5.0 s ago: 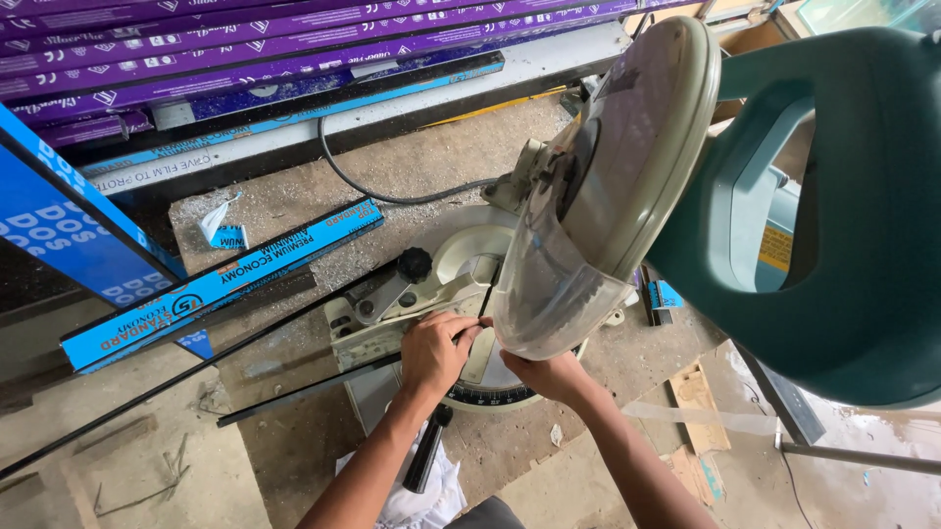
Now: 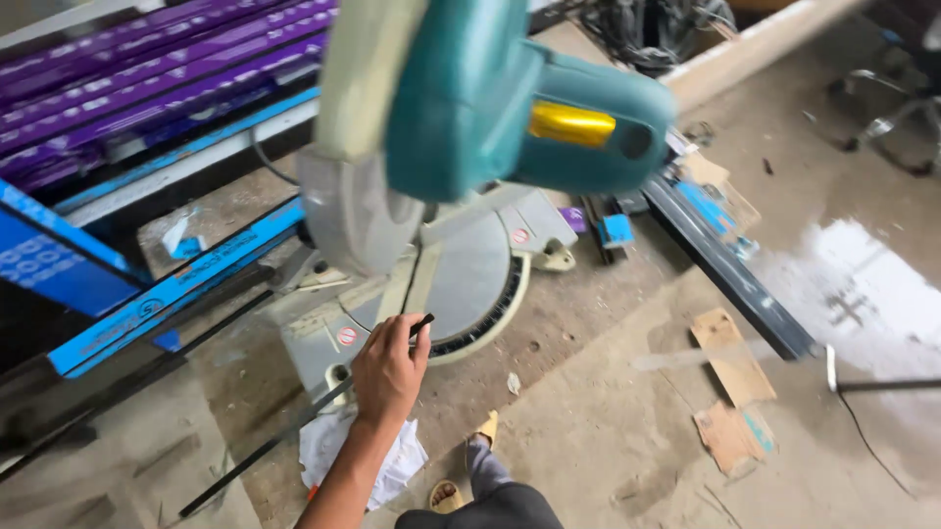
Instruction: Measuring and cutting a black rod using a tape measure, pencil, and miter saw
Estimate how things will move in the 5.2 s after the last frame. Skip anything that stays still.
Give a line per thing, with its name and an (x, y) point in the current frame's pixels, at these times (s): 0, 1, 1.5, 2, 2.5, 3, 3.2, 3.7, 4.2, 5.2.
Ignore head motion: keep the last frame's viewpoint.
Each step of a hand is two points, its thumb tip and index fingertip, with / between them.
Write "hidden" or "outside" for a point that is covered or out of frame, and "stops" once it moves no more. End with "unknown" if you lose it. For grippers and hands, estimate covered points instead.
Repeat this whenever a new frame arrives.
thin black rod: (306, 416) (308, 393) (305, 328) (297, 329) (296, 313) (298, 312) (299, 312) (298, 317) stops
left hand: (427, 325)/(423, 318) (424, 318)/(422, 309) (415, 271)/(414, 276) (379, 288)/(385, 277) (381, 284)/(384, 270) (378, 277)/(385, 266) (381, 279)/(388, 268) (384, 282)/(391, 270) (386, 280)/(392, 270) (411, 284)/(389, 298)

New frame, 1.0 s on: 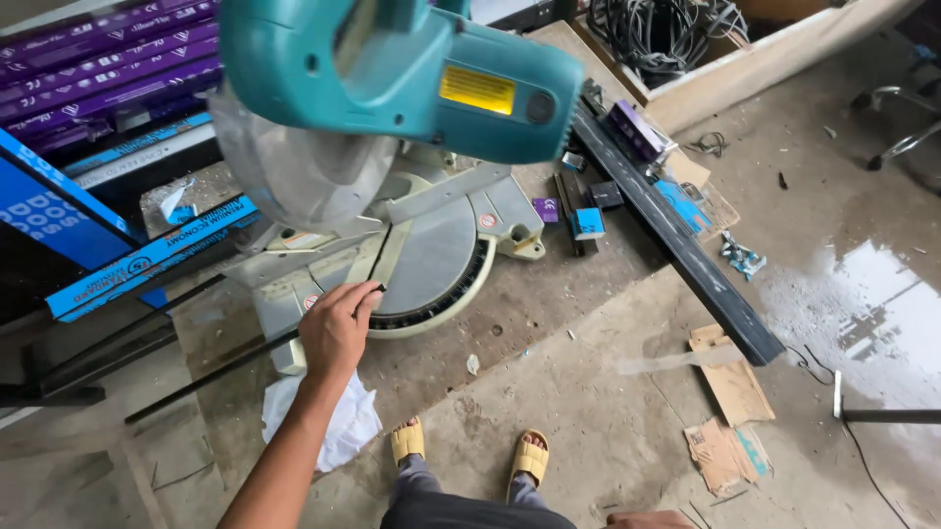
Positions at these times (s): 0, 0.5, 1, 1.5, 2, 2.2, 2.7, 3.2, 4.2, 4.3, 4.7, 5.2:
thin black rod: (256, 353) (275, 302) (264, 300) (266, 285) (267, 285) (270, 285) (269, 291) (269, 289) (266, 292) (284, 295) (614, 341) hidden
left hand: (375, 294)/(375, 285) (384, 255)/(382, 259) (343, 267)/(351, 257) (346, 263)/(351, 251) (345, 257)/(350, 247) (347, 259)/(355, 249) (351, 263)/(359, 252) (353, 261)/(360, 252) (371, 264)/(352, 277) (392, 269)/(389, 266) (643, 336)/(649, 337) outside

